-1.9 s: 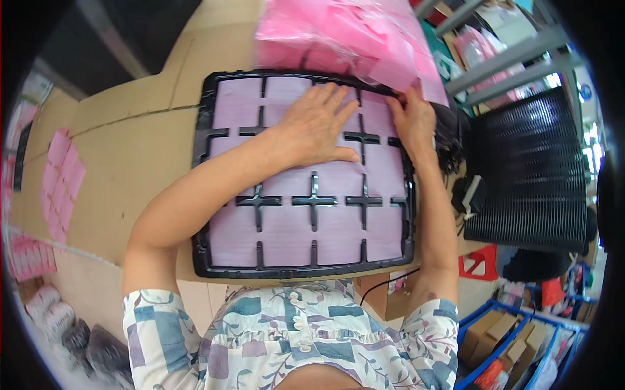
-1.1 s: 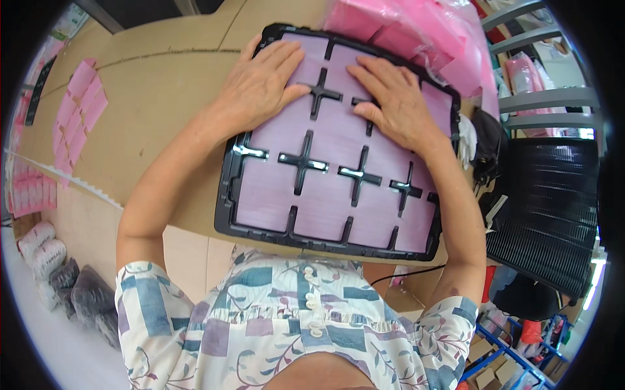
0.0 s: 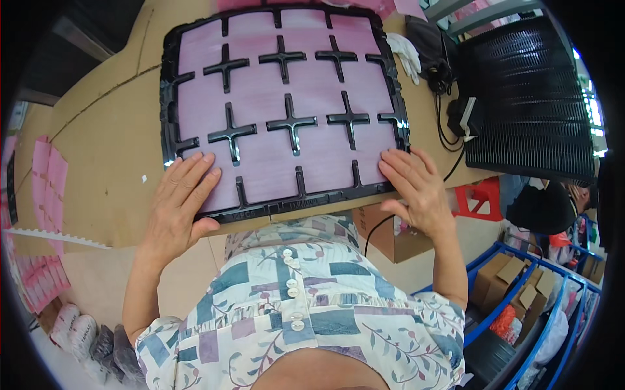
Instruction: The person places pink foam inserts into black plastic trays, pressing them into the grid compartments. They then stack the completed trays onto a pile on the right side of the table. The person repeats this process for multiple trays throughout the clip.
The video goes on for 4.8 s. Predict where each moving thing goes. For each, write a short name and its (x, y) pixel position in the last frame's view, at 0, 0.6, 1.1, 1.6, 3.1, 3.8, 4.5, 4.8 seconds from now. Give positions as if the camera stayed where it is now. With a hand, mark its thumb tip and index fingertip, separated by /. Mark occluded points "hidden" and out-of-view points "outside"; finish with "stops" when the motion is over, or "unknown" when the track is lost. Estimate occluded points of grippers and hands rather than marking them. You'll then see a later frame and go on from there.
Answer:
left hand: (225, 228)/(214, 170) (282, 241)/(278, 194) (243, 143)/(233, 112) (183, 142)/(169, 113) (537, 146)/(522, 110) (302, 82)/(308, 66) outside outside
right hand: (378, 207)/(385, 164) (359, 151)/(370, 113) (353, 125)/(362, 93) (350, 202)/(348, 179) (589, 164)/(593, 155) (589, 157)/(593, 142) outside outside

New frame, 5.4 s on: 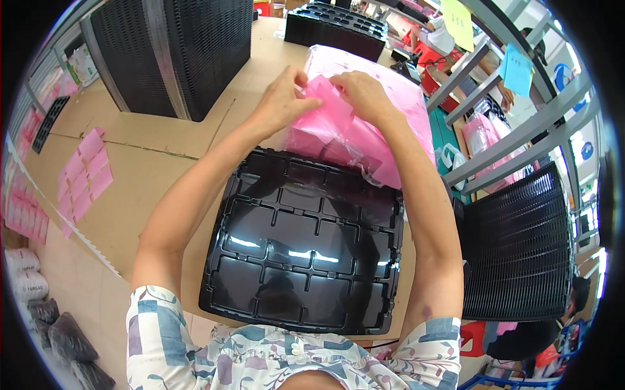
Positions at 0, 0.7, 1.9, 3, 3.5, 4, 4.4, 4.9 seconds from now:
long strip of white adhesive tabs: (59, 214) (59, 214) (59, 214) (59, 214) (59, 214) (59, 214) (64, 220) (100, 243)
left hand: (319, 103)/(303, 85) (306, 84)/(304, 88) (295, 87)/(285, 92) (283, 104)/(283, 115) (317, 117)/(334, 83) (290, 128)/(299, 79) (131, 269)/(122, 255) (139, 277)/(142, 266)
right hand: (336, 92)/(333, 88) (315, 82)/(310, 79) (305, 79)/(299, 76) (303, 92)/(305, 90) (331, 53)/(322, 55) (441, 167)/(440, 158) (337, 305)/(337, 295) (242, 328)/(233, 318)

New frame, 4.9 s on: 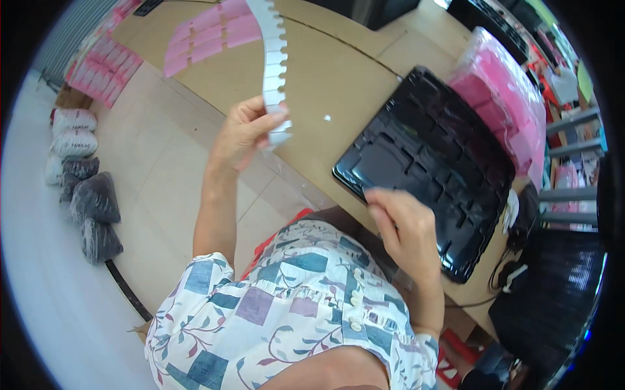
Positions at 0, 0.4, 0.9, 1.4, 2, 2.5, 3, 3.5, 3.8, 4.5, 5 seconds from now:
long strip of white adhesive tabs: (273, 54) (323, 69) (313, 76) (347, 94) (324, 88) (355, 108) (356, 112) (350, 107) (345, 105) stops
small white adhesive tab: hidden (337, 136) (336, 150) (357, 163) (384, 173) (371, 172) (370, 170) (369, 174) (368, 177) (372, 179) (371, 173)
left hand: (280, 116)/(287, 109) (337, 96)/(342, 93) (332, 111)/(333, 103) (354, 149)/(358, 147) (346, 142)/(351, 145) (335, 183)/(349, 175) (342, 177)/(354, 169) (341, 175)/(353, 170) (341, 174)/(353, 168) (347, 164)/(351, 153) (349, 168)/(353, 158)
right hand: (376, 209)/(375, 194) (339, 185)/(340, 161) (347, 152)/(346, 145) (365, 163)/(366, 161) (394, 170)/(395, 174) (381, 169)/(385, 170) (381, 167)/(385, 168) (376, 178)/(379, 174) (378, 178)/(383, 176) (386, 174)/(388, 172) (373, 175)/(389, 168)

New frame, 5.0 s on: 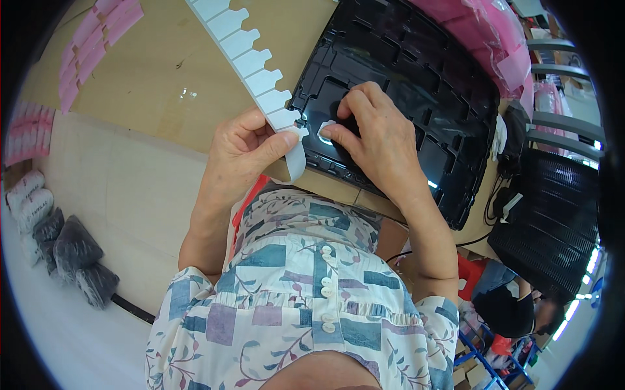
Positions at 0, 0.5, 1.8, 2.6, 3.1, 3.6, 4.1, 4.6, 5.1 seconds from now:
long strip of white adhesive tabs: (249, 66) (257, 68) (261, 61) (205, 47) (204, 32) (204, 38) (207, 42) (214, 41) (290, 28)
small white adhesive tab: hidden hidden (312, 138) (379, 88) (372, 8) (371, 8) (381, 2) outside hidden
left hand: (294, 139)/(297, 122) (298, 143)/(301, 126) (311, 139)/(309, 114) (319, 127)/(323, 124) (320, 129)/(322, 122) (321, 132)/(323, 120) (323, 134)/(322, 124) (325, 134)/(324, 121) (326, 105)/(333, 91)
right hand: (329, 132)/(349, 117) (333, 126)/(344, 120) (323, 139)/(331, 134) (394, 84)/(392, 89) (380, 2)/(385, 1) (376, 3)/(383, 5) (371, 4)/(378, 2) outside (367, 113)/(364, 107)

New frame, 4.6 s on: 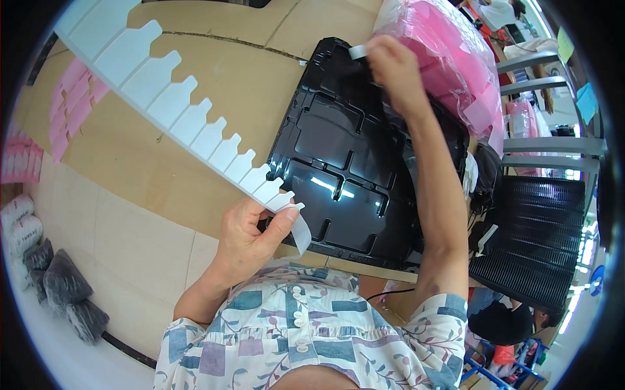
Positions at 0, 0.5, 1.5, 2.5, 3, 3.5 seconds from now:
long strip of white adhesive tabs: (187, 125) (255, 114) (304, 126) (206, 140) (201, 175) (195, 187)
small white adhesive tab: hidden (305, 186) (337, 200) (458, 143) (444, 137) (442, 134)
left hand: (292, 212)/(291, 199) (291, 187)/(297, 172) (349, 218)/(340, 186) (307, 232)/(306, 219) (305, 231)/(302, 225) (305, 228)/(302, 222)
right hand: (368, 49)/(362, 53) (330, 188)/(327, 181) (348, 196)/(352, 199) (464, 139)/(467, 141) (446, 133)/(451, 131) (448, 132)/(450, 129)

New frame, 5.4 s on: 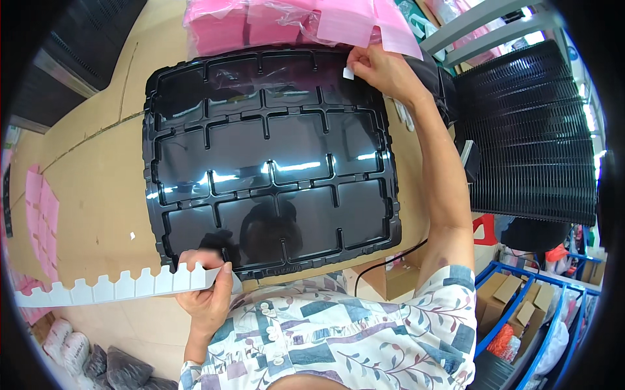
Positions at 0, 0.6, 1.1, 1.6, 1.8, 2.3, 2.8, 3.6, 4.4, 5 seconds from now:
long strip of white adhesive tabs: (122, 288) (120, 288) (115, 275) (140, 217) (145, 236) (140, 267) (118, 248) (127, 282) (136, 274) (136, 275)
small white adhesive tab: (349, 73) (380, 57) (402, 96) hidden hidden hidden hidden hidden hidden hidden
small white adhesive tab: hidden hidden hidden (244, 268) (239, 276) (229, 288) (264, 309) (369, 208) stops
left hand: (225, 265)/(217, 262) (225, 264)/(216, 262) (229, 282)/(208, 262) (264, 275)/(220, 233) (250, 286)/(224, 255) (226, 298)/(222, 287) (208, 270)/(209, 261) (234, 291)/(228, 288) (229, 286)/(224, 285) (228, 286)/(222, 285)
right hand: (354, 64)/(356, 63) (383, 53)/(374, 65) (406, 82)/(394, 93) (257, 276)/(251, 255) (247, 289)/(250, 277) (243, 283)/(245, 275) (274, 307)/(283, 310) (374, 206)/(380, 199) (372, 202)/(377, 200) (374, 203)/(382, 202)

